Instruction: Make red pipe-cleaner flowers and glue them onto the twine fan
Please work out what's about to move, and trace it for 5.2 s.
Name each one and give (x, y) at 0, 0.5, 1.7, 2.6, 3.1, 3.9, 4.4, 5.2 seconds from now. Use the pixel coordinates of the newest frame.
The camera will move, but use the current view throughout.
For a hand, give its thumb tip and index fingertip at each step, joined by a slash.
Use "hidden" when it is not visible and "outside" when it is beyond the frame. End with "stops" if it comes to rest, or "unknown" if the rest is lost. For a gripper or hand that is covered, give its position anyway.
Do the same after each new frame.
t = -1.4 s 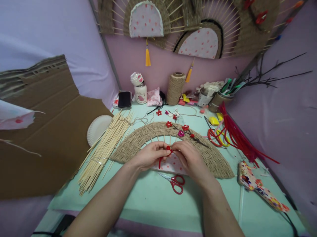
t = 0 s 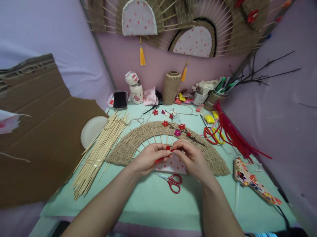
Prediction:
red pipe-cleaner flower: (169, 150) (168, 148) (169, 148) (166, 146) stops
left hand: (173, 152)/(171, 154) (172, 151)/(171, 153) (169, 149)/(171, 151) (168, 146)/(166, 145) (168, 148)/(168, 148) (167, 146)/(167, 145) (168, 146)/(167, 146) (167, 147)/(167, 148)

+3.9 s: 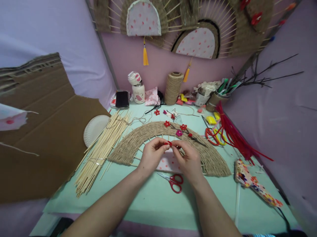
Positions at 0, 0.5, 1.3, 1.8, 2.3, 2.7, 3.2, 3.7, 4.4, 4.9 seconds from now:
red pipe-cleaner flower: (170, 144) (170, 143) (169, 144) (174, 149) (169, 144) (169, 144) (172, 145) (172, 146) (168, 144) (171, 146)
left hand: (170, 145)/(170, 144) (171, 145)/(170, 145) (169, 147)/(169, 147) (171, 152)/(175, 154) (171, 145)/(168, 146) (171, 145)/(169, 145) (171, 147)/(172, 148) (169, 147)/(173, 148) (168, 144)/(167, 143) (172, 148)/(170, 147)
right hand: (174, 146)/(171, 146) (175, 146)/(173, 149) (174, 146)/(173, 150) (174, 148)/(177, 154) (173, 148)/(168, 145) (172, 148)/(169, 146) (175, 147)/(175, 150) (174, 147)/(176, 151) (174, 144)/(172, 148) (173, 147)/(171, 146)

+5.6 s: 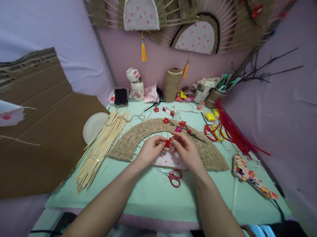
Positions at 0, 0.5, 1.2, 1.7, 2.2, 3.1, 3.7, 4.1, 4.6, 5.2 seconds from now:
left hand: (167, 143)/(169, 142) (172, 145)/(169, 141) (170, 139)/(168, 140) (171, 141)/(171, 141) (168, 143)/(174, 142) (168, 139)/(161, 135) (170, 141)/(163, 137) stops
right hand: (173, 140)/(170, 135) (172, 141)/(173, 142) (173, 140)/(173, 143) (175, 139)/(173, 139) (171, 141)/(171, 144) (170, 144)/(166, 141) (172, 140)/(172, 142) (173, 139)/(174, 141) (169, 144)/(166, 145) (172, 142)/(170, 143)

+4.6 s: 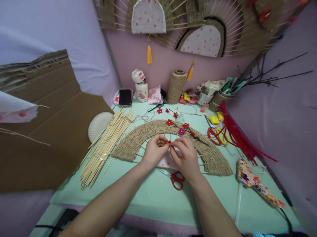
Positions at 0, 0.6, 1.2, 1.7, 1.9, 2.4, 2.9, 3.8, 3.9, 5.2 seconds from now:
left hand: (170, 146)/(168, 141) (171, 142)/(169, 139) (173, 145)/(170, 143) (173, 142)/(171, 142) (173, 143)/(173, 143) (170, 147)/(174, 145) (169, 144)/(170, 143) stops

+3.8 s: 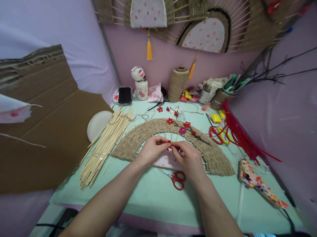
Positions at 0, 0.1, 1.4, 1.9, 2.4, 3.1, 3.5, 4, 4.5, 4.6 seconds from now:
left hand: (172, 144)/(171, 144) (171, 143)/(170, 143) (174, 144)/(170, 144) (175, 144)/(173, 140) (173, 148)/(173, 139) (171, 145)/(178, 145) (171, 146)/(176, 148) (171, 145)/(175, 147) (171, 144)/(173, 145) (171, 143)/(173, 145)
right hand: (173, 147)/(170, 147) (173, 146)/(171, 145) (174, 144)/(172, 142) (176, 143)/(175, 142) (176, 143)/(175, 147) (175, 143)/(175, 146) (176, 145)/(177, 145) (181, 142)/(183, 138) (176, 143)/(173, 145) (177, 143)/(174, 144)

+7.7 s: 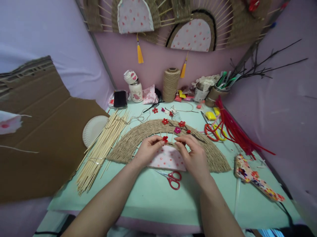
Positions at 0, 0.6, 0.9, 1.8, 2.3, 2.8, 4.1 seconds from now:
red pipe-cleaner flower: (165, 140) (169, 145) (167, 141) (172, 150) stops
left hand: (166, 142)/(166, 144) (169, 145)/(171, 148) (168, 143)/(168, 143) (170, 149)/(172, 153) (169, 150)/(173, 152) (170, 148)/(173, 150) (170, 147)/(169, 148)
right hand: (177, 141)/(173, 141) (173, 143)/(171, 148) (174, 142)/(171, 138) (175, 148)/(175, 152) (176, 148)/(175, 152) (176, 144)/(174, 147) (176, 146)/(171, 144)

